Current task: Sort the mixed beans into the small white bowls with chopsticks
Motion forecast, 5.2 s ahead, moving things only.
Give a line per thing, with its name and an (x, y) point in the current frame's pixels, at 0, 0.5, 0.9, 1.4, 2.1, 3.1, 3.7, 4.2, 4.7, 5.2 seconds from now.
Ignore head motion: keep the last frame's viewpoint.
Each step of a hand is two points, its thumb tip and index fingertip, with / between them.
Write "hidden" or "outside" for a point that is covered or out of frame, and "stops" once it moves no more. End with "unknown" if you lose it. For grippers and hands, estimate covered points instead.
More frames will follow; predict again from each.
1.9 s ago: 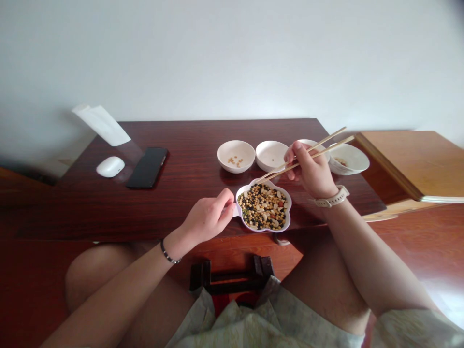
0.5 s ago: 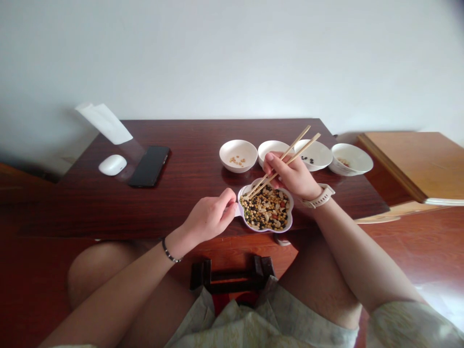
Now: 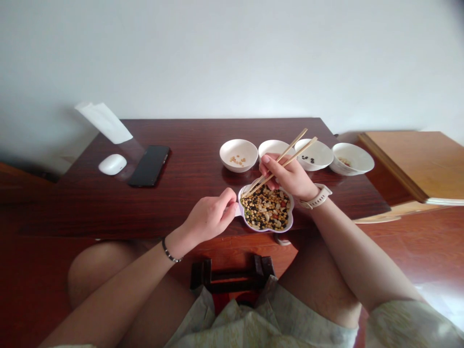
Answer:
pair of wooden chopsticks: (279, 165) (280, 166) (284, 164) (338, 152) (421, 162) (297, 161) (297, 163) (297, 162) (305, 158) (355, 150)
pale bean: hidden hidden hidden hidden hidden hidden hidden hidden (263, 188) (292, 171)
right hand: (264, 156)/(265, 176) (266, 156)/(266, 177) (269, 154)/(271, 176) (344, 129)/(327, 156) (444, 145)/(407, 155) (286, 150)/(285, 172) (285, 151)/(284, 172) (285, 151)/(284, 173) (293, 146)/(290, 169) (355, 127)/(341, 154)

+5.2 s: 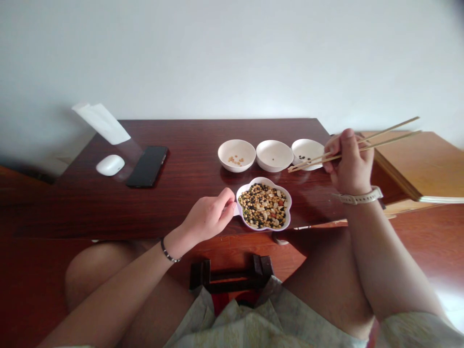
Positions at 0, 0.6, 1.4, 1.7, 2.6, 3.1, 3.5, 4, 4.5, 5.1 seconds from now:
pair of wooden chopsticks: (349, 149) (416, 160) (386, 161) (359, 154) (300, 166) (295, 169) (289, 172) (285, 173) (282, 176) (290, 171)
right hand: (349, 127)/(337, 153) (441, 146)/(406, 155) (391, 140)/(366, 159) (363, 133)/(348, 155) (289, 156)/(286, 175) (283, 159)/(281, 177) (276, 164)/(275, 181) (270, 166)/(270, 184) (268, 169)/(269, 186) (280, 159)/(278, 179)

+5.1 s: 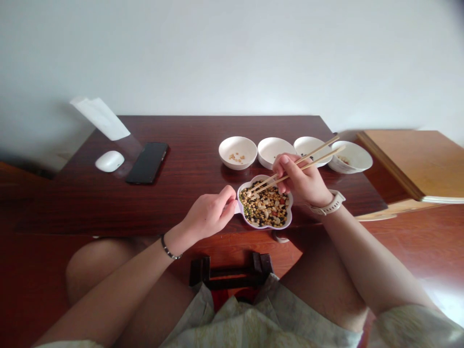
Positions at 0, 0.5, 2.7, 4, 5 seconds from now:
pair of wooden chopsticks: (293, 168) (337, 151) (359, 223) (303, 184) (325, 170)
pale bean: (248, 194) (278, 171) hidden hidden hidden
right hand: (283, 156)/(280, 176) (336, 131)/(326, 154) (320, 223)/(295, 219) (281, 176)/(280, 193) (310, 154)/(301, 176)

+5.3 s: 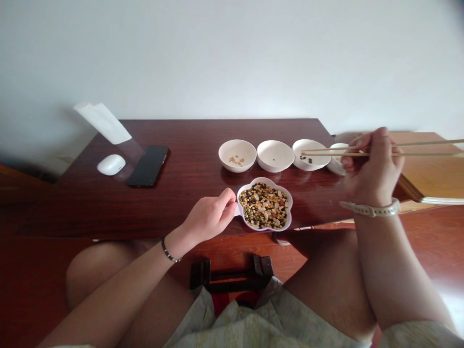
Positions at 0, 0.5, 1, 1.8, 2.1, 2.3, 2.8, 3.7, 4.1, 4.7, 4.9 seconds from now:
pair of wooden chopsticks: (378, 151) (426, 161) (421, 166) (323, 178) (323, 171) (319, 167) (324, 173) (321, 172) (366, 162) (430, 160) (430, 158)
pale bean: (302, 153) (358, 144) hidden hidden hidden hidden hidden hidden hidden hidden hidden
pale bean: hidden hidden hidden hidden hidden hidden hidden (270, 192) (295, 172) (359, 146) hidden
right hand: (375, 126)/(361, 149) (439, 150)/(422, 152) (438, 150)/(407, 160) (317, 163)/(309, 180) (311, 154)/(303, 173) (304, 153)/(300, 174) (311, 158)/(307, 178) (309, 157)/(306, 177) (358, 139)/(348, 162) (454, 145)/(423, 154) (452, 142)/(422, 151)

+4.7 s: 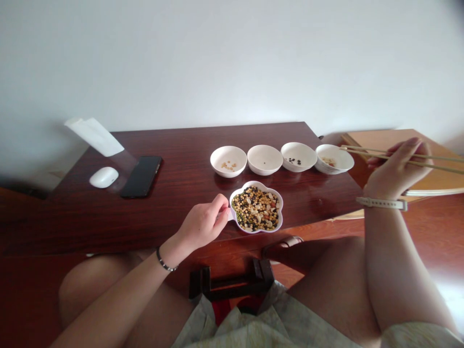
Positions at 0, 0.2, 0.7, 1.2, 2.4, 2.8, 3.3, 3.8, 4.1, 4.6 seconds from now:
pair of wooden chopsticks: (402, 158) (402, 156) (386, 156) (317, 170) (302, 178) (300, 178) (299, 181) (299, 181) (299, 180) (295, 184)
right hand: (420, 142)/(396, 152) (418, 140)/(394, 150) (399, 137)/(376, 153) (303, 160)/(303, 180) (288, 168)/(291, 185) (288, 168)/(291, 185) (290, 168)/(293, 186) (287, 169)/(291, 187) (289, 169)/(292, 186) (282, 174)/(286, 191)

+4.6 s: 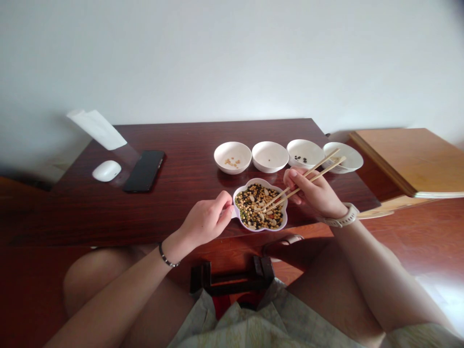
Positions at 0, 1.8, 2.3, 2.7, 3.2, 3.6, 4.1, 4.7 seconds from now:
pair of wooden chopsticks: (302, 183) hidden (300, 173) (294, 176) (297, 175) (299, 174) (313, 169) (366, 156)
black bean: hidden hidden hidden hidden hidden (258, 194) (266, 185) (312, 151)

